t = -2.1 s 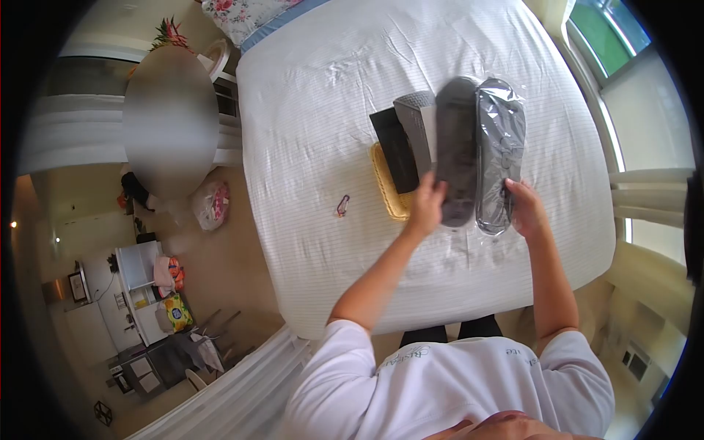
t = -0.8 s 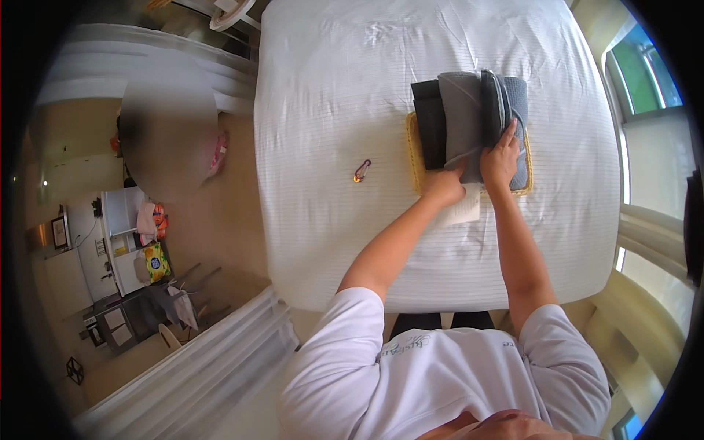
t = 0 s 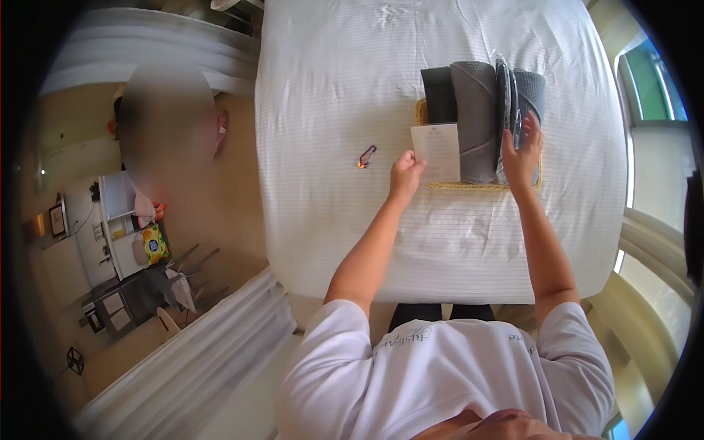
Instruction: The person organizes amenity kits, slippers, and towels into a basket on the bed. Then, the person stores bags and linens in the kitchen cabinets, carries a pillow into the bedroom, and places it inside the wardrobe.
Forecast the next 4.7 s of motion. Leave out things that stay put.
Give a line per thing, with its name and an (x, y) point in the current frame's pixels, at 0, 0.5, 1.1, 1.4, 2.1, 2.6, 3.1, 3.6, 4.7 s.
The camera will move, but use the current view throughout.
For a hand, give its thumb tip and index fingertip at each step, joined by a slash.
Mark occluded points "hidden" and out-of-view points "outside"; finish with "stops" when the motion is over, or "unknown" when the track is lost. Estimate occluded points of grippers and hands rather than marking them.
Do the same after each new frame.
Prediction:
key with purple carabiner: (366, 156) (366, 156) (366, 156) (371, 153) (482, 131) (481, 99) (486, 95) hidden (481, 103)
left hand: (426, 161)/(428, 154) (426, 152)/(427, 145) (390, 150)/(370, 145) (371, 158)/(369, 156) (476, 136)/(479, 136) (476, 96)/(471, 103) (481, 82)/(483, 73) (477, 89)/(476, 87) (437, 162)/(416, 147)
right hand: (504, 131)/(523, 112) (458, 172)/(461, 151) (492, 175)/(493, 162) (478, 198)/(477, 187) (483, 146)/(480, 145) (479, 107)/(471, 108) (484, 96)/(478, 97) (481, 88)/(480, 89) (535, 176)/(532, 175)

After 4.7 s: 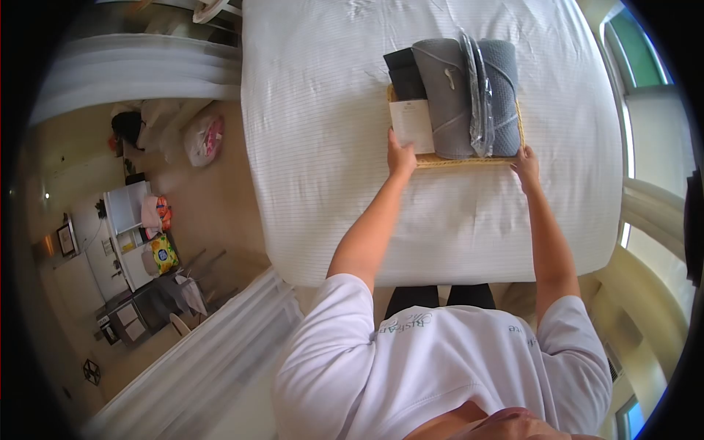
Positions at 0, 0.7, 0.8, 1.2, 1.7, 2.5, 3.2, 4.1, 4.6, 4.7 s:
left hand: (412, 141)/(391, 129) (418, 182)/(397, 170) (443, 198)/(430, 181) (330, 248)/(311, 253) (416, 210)/(402, 192) (292, 276)/(295, 277) (187, 261)/(191, 263) (159, 223)/(163, 226) stops
right hand: (518, 146)/(516, 145) (500, 185)/(506, 175) (468, 201)/(469, 187) (597, 224)/(607, 224) (545, 197)/(560, 186) (303, 260)/(305, 240) (267, 220)/(272, 212) (180, 155)/(193, 153) (187, 141)/(195, 141) (183, 139)/(190, 139)

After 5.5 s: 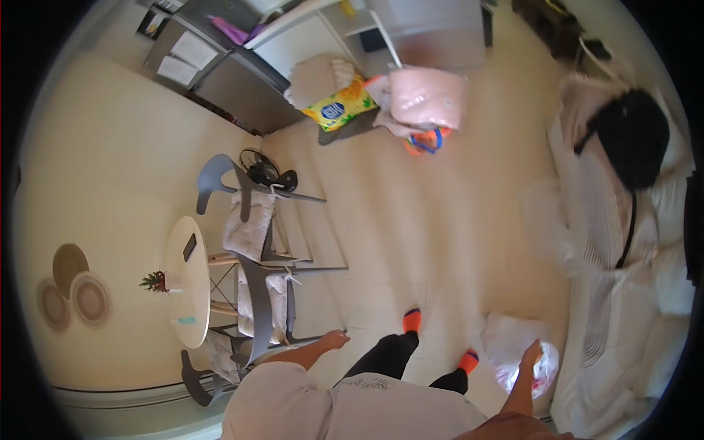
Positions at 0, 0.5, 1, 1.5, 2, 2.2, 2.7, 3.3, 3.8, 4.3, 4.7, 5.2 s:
clear plastic bag of pink floral linens: (520, 354) (452, 228) (316, 92) (298, 70) (315, 85) (323, 88) (349, 91) (338, 96) (343, 78) (351, 29) (343, 17) (353, 14)
left hand: (350, 340)/(346, 340) (334, 190)/(339, 196) (315, 86)/(306, 81) (273, 88)/(275, 92) (306, 94)/(309, 96) (324, 103)/(327, 105) (338, 84)/(340, 86) (339, 97)/(340, 97) (321, 98)/(325, 99) (352, 59)/(370, 64) (341, 29)/(351, 29) (360, 23)/(354, 26)
right hand: (541, 336)/(531, 346) (452, 210)/(466, 232) (260, 96)/(284, 103) (277, 75)/(282, 68) (285, 77)/(286, 78) (286, 92)/(287, 93) (343, 79)/(344, 77) (339, 111)/(341, 104) (356, 58)/(359, 59) (358, 18)/(358, 19) (352, 2)/(351, 5) (369, 78)/(371, 73)

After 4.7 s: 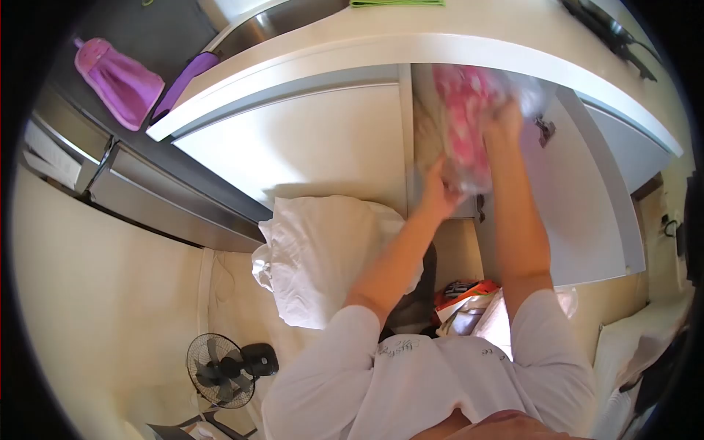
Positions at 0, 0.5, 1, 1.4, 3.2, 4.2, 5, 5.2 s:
clear plastic bag of pink floral linens: (468, 121) (446, 93) (438, 68) stops
pink linen in clear packaging: (500, 321) (500, 321) (528, 329) (534, 347) hidden (487, 405) (480, 397) (480, 397)
orange tote bag with blue handles: (468, 306) (468, 306) (483, 335) (485, 345) (501, 329) stops
cream pillow-like linen: hidden hidden hidden (500, 315) (519, 357) (519, 329) (429, 336) (349, 273)
light gray folded cloth: hidden hidden hidden (478, 348) (494, 377) (500, 365) (515, 424) (521, 423)
left hand: (442, 151)/(459, 153) (464, 122)/(436, 116) (474, 298)/(472, 288) (457, 302)/(454, 299) (488, 365)/(495, 353) (493, 352)/(488, 336) (376, 377)/(397, 335) (263, 284)/(282, 259)
right hand: (508, 84)/(497, 87) (464, 314)/(470, 301) (480, 323)/(518, 315) (540, 343)/(538, 346) unknown

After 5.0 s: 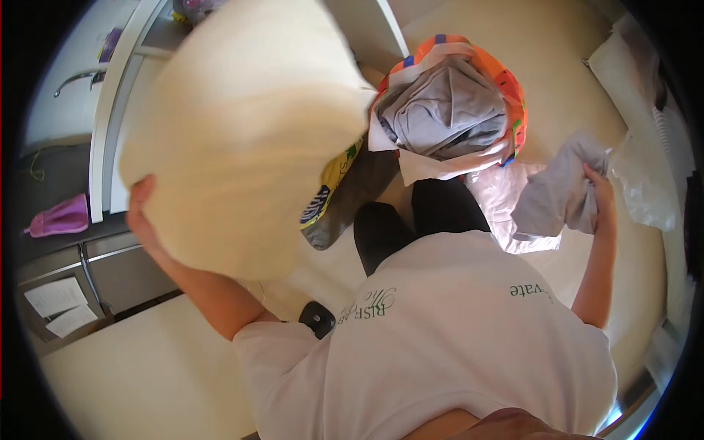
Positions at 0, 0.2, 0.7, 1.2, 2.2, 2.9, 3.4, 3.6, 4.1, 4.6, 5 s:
pink linen in clear packaging: (506, 209) (506, 209) (506, 209) (506, 209) (506, 209) (506, 209) (506, 209) (506, 209) (506, 209) (527, 199) (570, 201)
orange tote bag with blue handles: (449, 110) (449, 110) (449, 110) (440, 98) (453, 102) (446, 103) (447, 100) (455, 104) (465, 110) (462, 113) (453, 113)
cream pillow-like linen: (242, 137) (199, 162) (234, 171) stops
light gray folded cloth: (561, 192) (563, 180) (556, 185) (491, 140) (422, 150) (449, 119) (455, 120) (439, 108) stops
left hand: (150, 182)/(168, 151) (134, 206)/(148, 189) (277, 136)/(260, 123) (386, 85)/(376, 86) (385, 76)/(379, 83) (382, 75)/(377, 77) (363, 113)/(361, 114) (373, 106)/(366, 108) (387, 121)/(370, 101) (396, 145)/(372, 133) (426, 156)/(427, 161)
right hand: (586, 165)/(579, 165) (592, 161)/(584, 159) (587, 161)/(578, 163) (479, 106)/(473, 95) (431, 180)/(426, 163) (435, 150)/(436, 118) (449, 94)/(448, 82) (426, 105)/(425, 94) (546, 243)/(563, 256) (529, 220)/(521, 219) (572, 193)/(566, 195)

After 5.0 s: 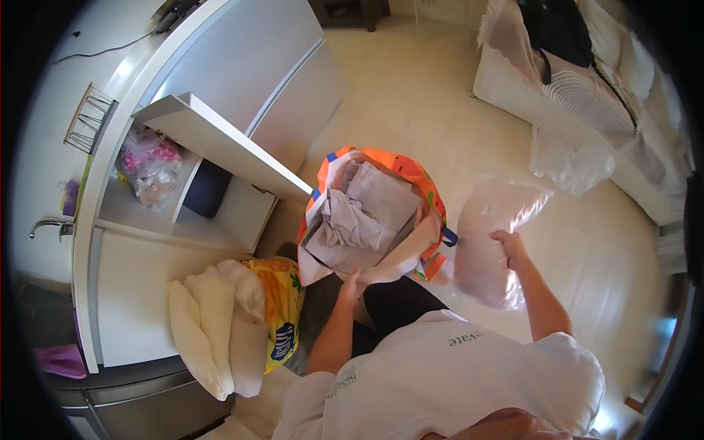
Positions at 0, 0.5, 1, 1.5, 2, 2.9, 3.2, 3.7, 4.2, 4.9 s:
pink linen in clear packaging: (495, 242) (428, 218) (373, 217) (379, 226) stops
orange tote bag with blue handles: (371, 218) (341, 222) (334, 209) (360, 222) (369, 216) (333, 259) (345, 266) (349, 261) (311, 276) (250, 263)
left hand: (360, 269)/(363, 271) (353, 287)/(352, 291) (359, 293)/(360, 296) (311, 215)/(323, 218) (343, 181)/(341, 181) (399, 265)/(401, 264) (392, 293)/(382, 295) (373, 319)/(371, 314) (359, 322)/(373, 323) (287, 287)/(309, 271)
right hand: (495, 233)/(492, 236) (487, 170)/(475, 172) (404, 210)/(403, 214) (435, 231)/(431, 244) (428, 211)/(429, 215) (346, 243)/(342, 242) (398, 259)/(362, 222) (369, 301)/(362, 295) (274, 164)/(290, 187) (176, 177)/(192, 201)

